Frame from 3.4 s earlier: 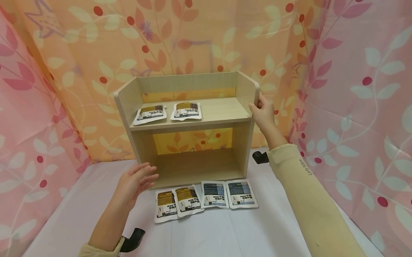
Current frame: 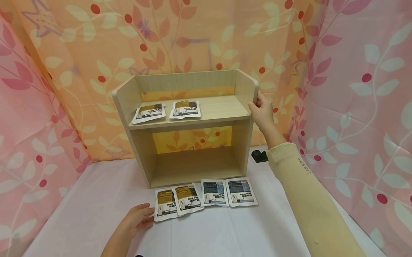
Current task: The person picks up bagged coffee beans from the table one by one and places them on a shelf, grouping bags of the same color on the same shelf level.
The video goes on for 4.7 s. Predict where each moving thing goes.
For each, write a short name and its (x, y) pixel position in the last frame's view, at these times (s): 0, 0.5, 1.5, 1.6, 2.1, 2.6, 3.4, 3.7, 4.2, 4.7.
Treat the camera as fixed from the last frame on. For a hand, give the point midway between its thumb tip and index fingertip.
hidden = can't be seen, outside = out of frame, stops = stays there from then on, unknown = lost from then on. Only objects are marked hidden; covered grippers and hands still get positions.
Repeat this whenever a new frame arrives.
yellow and white coffee bag: (165, 204) (166, 206) (165, 204) (163, 204) (154, 202) (154, 200) (161, 192) (164, 190) (168, 186) (172, 185)
left hand: (151, 209) (157, 214) (153, 210) (151, 210) (139, 209) (138, 207) (144, 199) (147, 197) (151, 193) (155, 191)

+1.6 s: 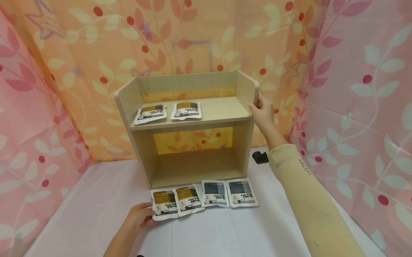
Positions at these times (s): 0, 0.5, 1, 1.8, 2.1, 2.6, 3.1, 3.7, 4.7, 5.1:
yellow and white coffee bag: (164, 204) (155, 202) (155, 201) (162, 192) (165, 190) (169, 187) (173, 185) (179, 178) (196, 153) (204, 144)
left hand: (152, 210) (140, 209) (140, 207) (145, 200) (148, 197) (152, 193) (156, 191) (161, 182) (179, 157) (187, 150)

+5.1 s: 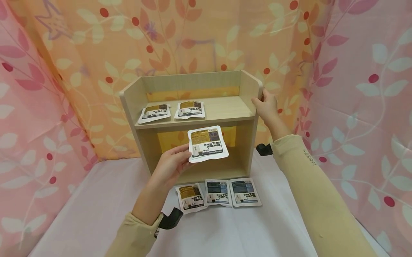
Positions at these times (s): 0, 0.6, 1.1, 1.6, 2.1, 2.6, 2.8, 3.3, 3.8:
yellow and white coffee bag: (207, 143) (216, 131) (221, 119) (224, 108) (222, 108) (220, 107) (219, 107) (214, 107) hidden
left hand: (190, 149) (201, 136) (207, 124) (213, 111) (211, 107) (209, 110) (204, 111) (199, 111) unknown

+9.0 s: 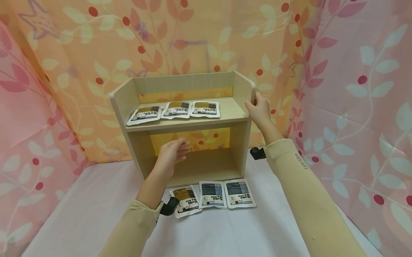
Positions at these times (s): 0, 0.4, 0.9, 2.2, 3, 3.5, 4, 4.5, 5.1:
left hand: (184, 140) (179, 151) (175, 161) (166, 183) (165, 195) (168, 201) (169, 204) (175, 205) (175, 205)

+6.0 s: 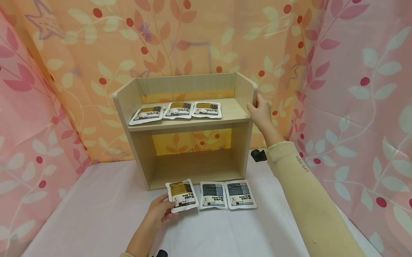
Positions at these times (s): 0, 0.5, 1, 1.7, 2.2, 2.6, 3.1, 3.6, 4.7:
yellow and white coffee bag: (182, 196) (184, 191) (187, 187) (191, 180) (194, 173) (200, 165) (204, 158) (209, 146) (219, 119)
left hand: (171, 200) (172, 196) (174, 192) (178, 185) (182, 176) (187, 167) (191, 160) (195, 147) (208, 120)

